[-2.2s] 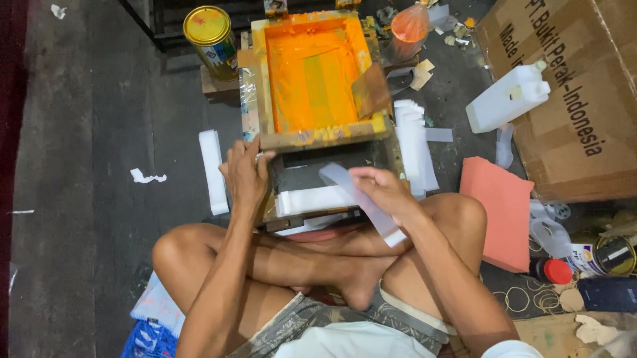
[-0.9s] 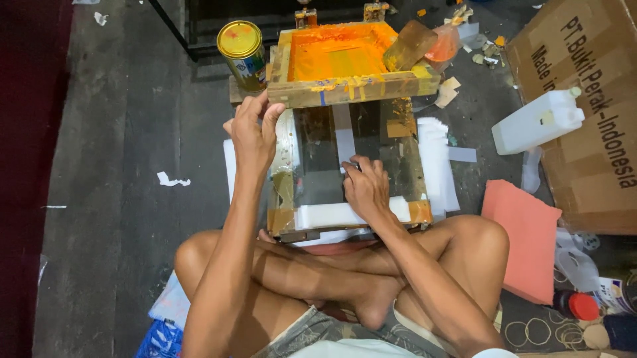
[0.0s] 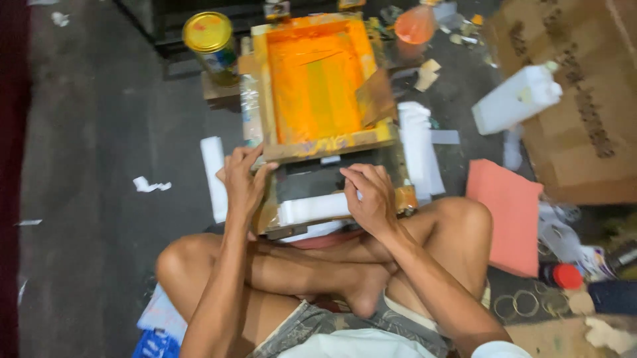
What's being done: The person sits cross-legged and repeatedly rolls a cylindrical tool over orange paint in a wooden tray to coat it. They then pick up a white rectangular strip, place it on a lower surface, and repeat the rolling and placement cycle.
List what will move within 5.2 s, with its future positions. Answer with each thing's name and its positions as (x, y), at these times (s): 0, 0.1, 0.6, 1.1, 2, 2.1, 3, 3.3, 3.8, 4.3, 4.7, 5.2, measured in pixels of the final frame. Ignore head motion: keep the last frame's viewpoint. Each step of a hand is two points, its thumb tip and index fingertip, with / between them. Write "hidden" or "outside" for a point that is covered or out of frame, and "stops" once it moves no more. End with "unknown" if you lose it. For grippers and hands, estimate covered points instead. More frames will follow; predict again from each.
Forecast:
wooden squeegee: (375, 97) (375, 97) (375, 97) (375, 97) (330, 84) (320, 78) (321, 123) (326, 140) (327, 135) (321, 115) (314, 77) (317, 91)
left hand: (276, 164)/(264, 145) (280, 172)/(267, 156) (331, 153)/(325, 130) (321, 153)/(331, 130) (293, 107)/(278, 89) (291, 103)/(281, 86) (312, 135)/(304, 120) (317, 151)/(310, 140) (312, 147)/(304, 142) (307, 132)/(299, 122) (303, 92)/(294, 84) (296, 97)/(298, 85)
right hand: (350, 179)/(341, 173) (357, 177)/(348, 170) (385, 145)/(382, 133) (350, 146)/(357, 119) (339, 91)/(331, 82) (329, 85)/(321, 74) (331, 127)/(325, 117) (337, 146)/(333, 133) (339, 140)/(342, 110) (333, 122)/(336, 87) (324, 87)/(331, 51) (330, 85)/(325, 83)

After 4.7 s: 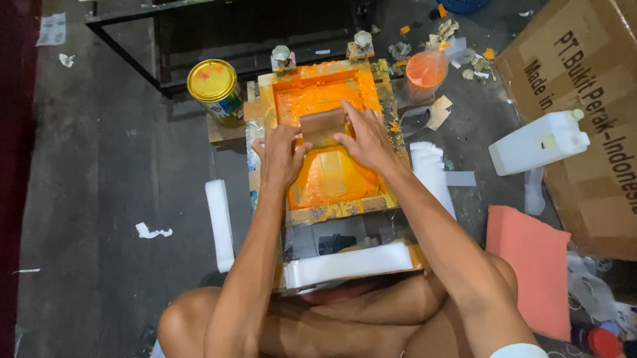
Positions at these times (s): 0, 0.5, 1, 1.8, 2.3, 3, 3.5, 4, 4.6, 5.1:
wooden squeegee: (323, 126) (327, 142) (336, 189) (336, 186) (326, 147) (324, 122) (329, 157) (338, 202) (339, 202) (328, 164)
left hand: (312, 143)/(302, 134) (304, 147)/(307, 136) (312, 196)/(310, 179) (319, 200)/(312, 181) (309, 165)/(303, 134) (304, 129)/(305, 121) (310, 168)/(315, 152) (316, 215)/(323, 197) (319, 211)/(316, 192) (314, 166)/(308, 153)
right hand: (335, 137)/(342, 101) (341, 138)/(336, 136) (349, 193)/(350, 177) (351, 196)/(353, 166) (345, 158)/(341, 121) (341, 128)/(342, 115) (348, 163)/(344, 154) (358, 205)/(352, 193) (358, 208)/(352, 196) (345, 164)/(341, 144)

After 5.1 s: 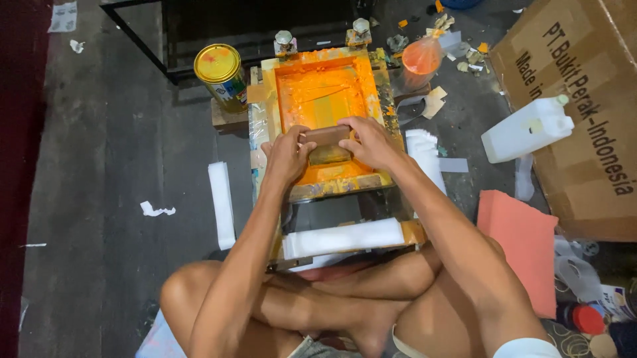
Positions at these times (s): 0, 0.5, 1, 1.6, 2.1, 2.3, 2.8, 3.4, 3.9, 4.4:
wooden squeegee: (326, 142) (324, 107) (327, 139) (334, 170) (333, 165) (331, 162) (324, 132) (326, 119) (327, 161) (331, 172)
left hand: (313, 145)/(308, 133) (308, 118)/(304, 106) (305, 152)/(306, 139) (313, 180)/(313, 169) (319, 168)/(313, 160) (320, 163)/(312, 153) (309, 132)/(305, 124) (308, 129)/(306, 116) (306, 173)/(309, 159) (314, 179)/(311, 169)
right hand: (343, 142)/(339, 123) (337, 111)/(336, 100) (343, 142)/(341, 134) (352, 176)/(348, 166) (349, 165)/(343, 149) (348, 164)/(343, 139) (338, 135)/(335, 114) (342, 124)/(338, 112) (348, 168)/(345, 158) (351, 175)/(348, 164)

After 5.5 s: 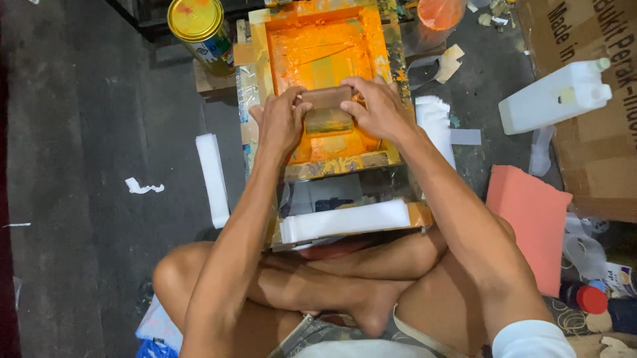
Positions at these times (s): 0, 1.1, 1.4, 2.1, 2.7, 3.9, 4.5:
wooden squeegee: (326, 105) (331, 143) (336, 155) (332, 143) (326, 109) (333, 144) (335, 147)
left hand: (310, 104)/(305, 92) (310, 156)/(308, 142) (313, 166)/(310, 153) (312, 151)/(310, 135) (308, 117)/(303, 92) (304, 156)/(307, 143) (312, 154)/(309, 142)
right hand: (344, 105)/(341, 84) (355, 151)/(352, 139) (359, 161)/(356, 149) (353, 146)/(349, 127) (345, 117)/(343, 83) (358, 151)/(354, 137) (356, 151)/(352, 140)

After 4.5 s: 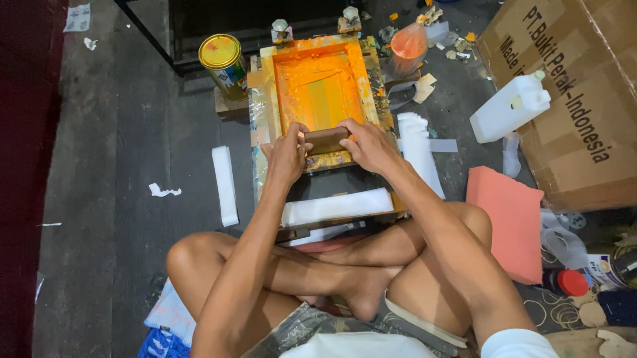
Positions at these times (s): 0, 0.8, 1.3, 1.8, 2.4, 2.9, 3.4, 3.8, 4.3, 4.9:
wooden squeegee: (326, 139) (321, 119) (317, 87) (322, 127) (327, 140) (324, 137) (319, 113) (318, 88) (321, 124) (325, 139)
left hand: (308, 147)/(306, 136) (307, 133)/(305, 109) (296, 94)/(299, 86) (304, 141)/(305, 129) (309, 145)/(307, 135) (310, 142)/(307, 128) (304, 124)/(301, 104) (297, 96)/(301, 88) (303, 139)/(304, 128) (307, 148)/(307, 137)
right hand: (343, 141)/(340, 132) (337, 127)/(333, 102) (335, 93)/(333, 83) (346, 133)/(340, 124) (345, 143)/(341, 129) (343, 143)/(337, 119) (336, 119)/(332, 95) (336, 93)/(333, 83) (342, 130)/(337, 122) (346, 142)/(340, 129)

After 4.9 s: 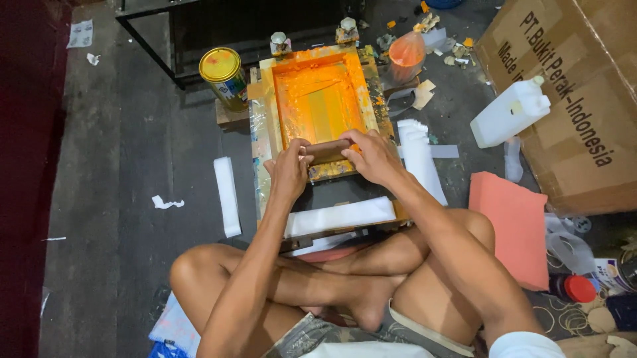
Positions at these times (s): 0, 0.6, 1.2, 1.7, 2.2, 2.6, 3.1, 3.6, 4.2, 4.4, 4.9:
wooden screen-printing frame with orange ink: (318, 110) (318, 110) (318, 110) (318, 110) (318, 110) (318, 110) (318, 110) (319, 115) (316, 76) (316, 76) (318, 87)
wooden squeegee: (326, 150) (322, 138) (307, 85) (305, 81) (321, 135) (323, 152) (357, 124) (359, 68) stops
translucent white strip: hidden hidden hidden hidden hidden hidden hidden hidden (324, 145) (324, 145) (335, 187)
left hand: (309, 159)/(308, 148) (313, 156)/(307, 137) (300, 123)/(301, 104) (292, 123)/(299, 113) (313, 158)/(306, 149) (313, 162)/(305, 154) (320, 173)/(280, 143) (299, 189)/(274, 150) (268, 117)/(230, 91) (268, 117)/(231, 90) (277, 140)/(242, 111)
right hand: (347, 153)/(341, 139) (344, 151)/(339, 127) (334, 120)/(332, 98) (336, 118)/(334, 107) (350, 153)/(344, 143) (345, 154)/(336, 143) (368, 138)/(377, 141) (385, 147)/(394, 163) (340, 185)/(333, 177) (335, 184)/(332, 180) (366, 167)/(359, 169)

